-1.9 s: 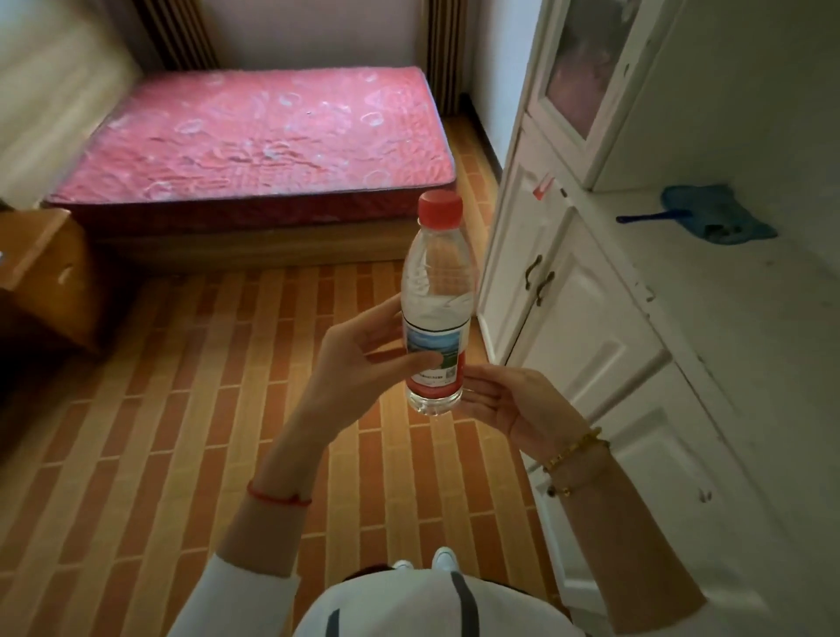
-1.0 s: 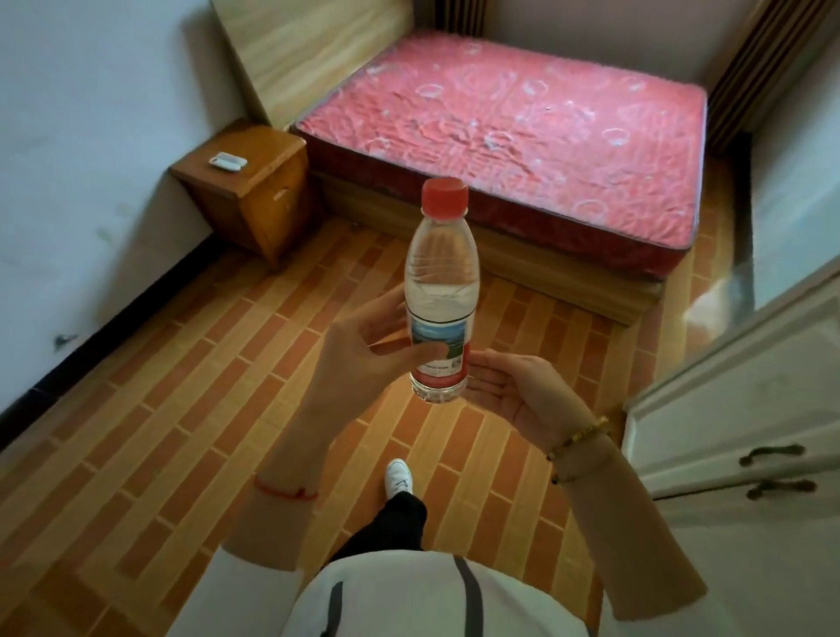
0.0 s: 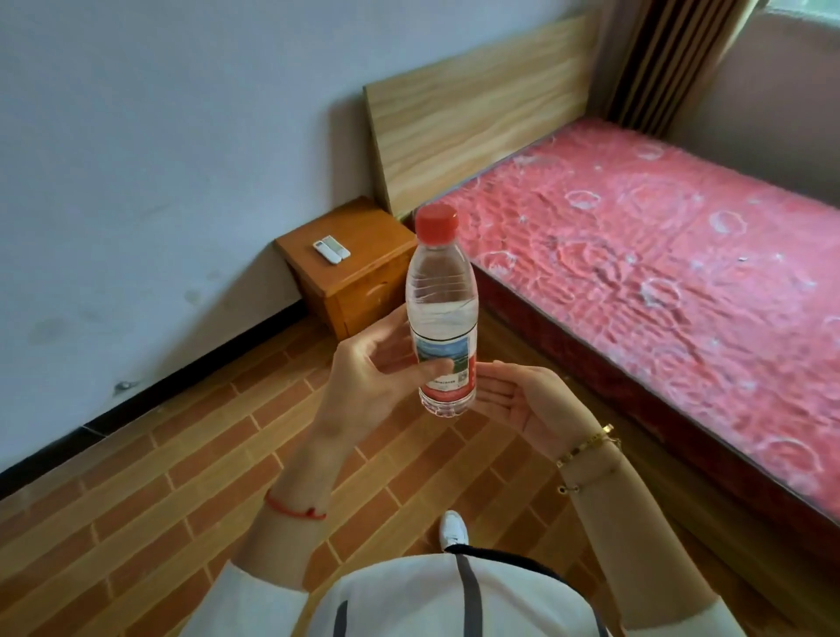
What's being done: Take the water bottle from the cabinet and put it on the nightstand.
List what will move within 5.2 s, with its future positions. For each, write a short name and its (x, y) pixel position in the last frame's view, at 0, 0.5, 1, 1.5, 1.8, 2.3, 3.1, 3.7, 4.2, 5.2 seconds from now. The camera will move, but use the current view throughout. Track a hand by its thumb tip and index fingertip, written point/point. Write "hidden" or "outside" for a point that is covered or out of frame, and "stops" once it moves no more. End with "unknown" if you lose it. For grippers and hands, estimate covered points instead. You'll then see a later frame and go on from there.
clear water bottle with red cap: (442, 313) (411, 160) (359, 71) (340, 48) (334, 51) (330, 101) (338, 177) (341, 186) stops
left hand: (443, 368)/(427, 309) (417, 216)/(405, 187) (370, 119)/(356, 100) (351, 87)/(338, 76) (345, 85)/(332, 77) (342, 132)/(328, 127) (350, 201)/(335, 198) (352, 210)/(336, 205) (344, 212)/(329, 208) (298, 146)/(284, 138)
right hand: (490, 366)/(463, 374) (448, 228)/(431, 239) (394, 135)/(383, 139) (372, 109)/(364, 114) (361, 105)/(355, 114) (352, 145)/(347, 144) (356, 210)/(354, 204) (357, 217)/(352, 211) (364, 211)/(365, 213) (356, 121)/(352, 114)

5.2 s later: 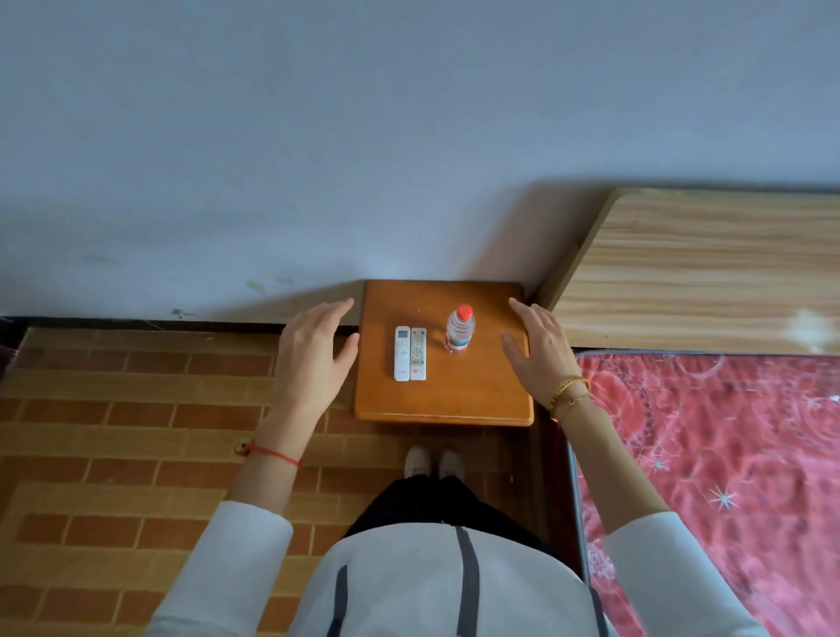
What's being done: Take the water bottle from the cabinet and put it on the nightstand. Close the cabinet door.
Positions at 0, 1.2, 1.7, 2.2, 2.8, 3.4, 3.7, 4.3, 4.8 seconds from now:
left hand: (354, 335)/(346, 301) (306, 367)/(289, 334) (162, 512)/(125, 487) outside outside unknown
right hand: (504, 331)/(515, 298) (463, 325)/(467, 288) (308, 373)/(294, 334) outside outside outside outside unknown

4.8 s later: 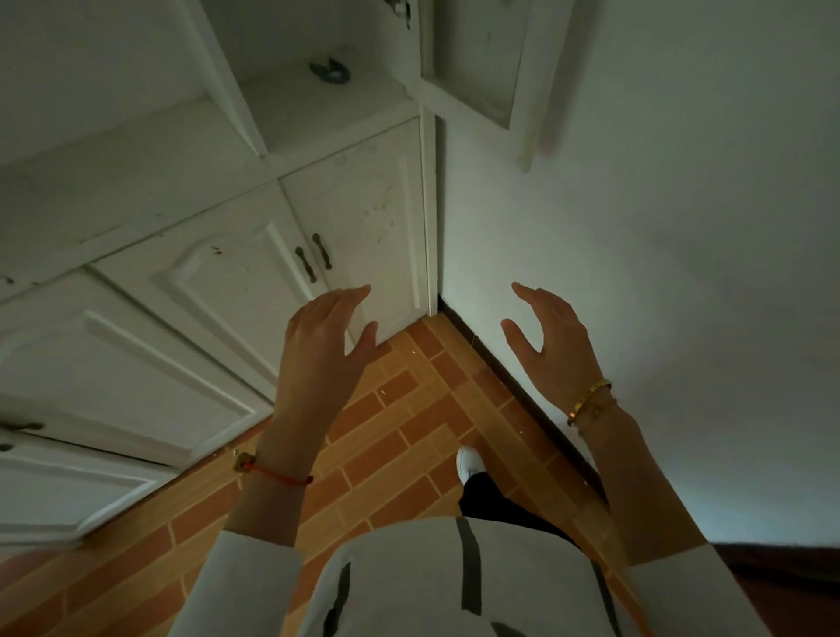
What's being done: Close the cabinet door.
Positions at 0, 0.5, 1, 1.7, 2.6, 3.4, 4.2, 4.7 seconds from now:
white cabinet door with glass pane: (488, 68) (488, 68) (488, 68) (488, 68) outside outside outside outside
left hand: (370, 325)/(362, 290) (410, 228)/(396, 199) (444, 91)/(434, 53) outside outside outside outside outside
right hand: (506, 321)/(515, 285) (520, 206)/(522, 177) (549, 80)/(558, 43) outside outside outside outside outside

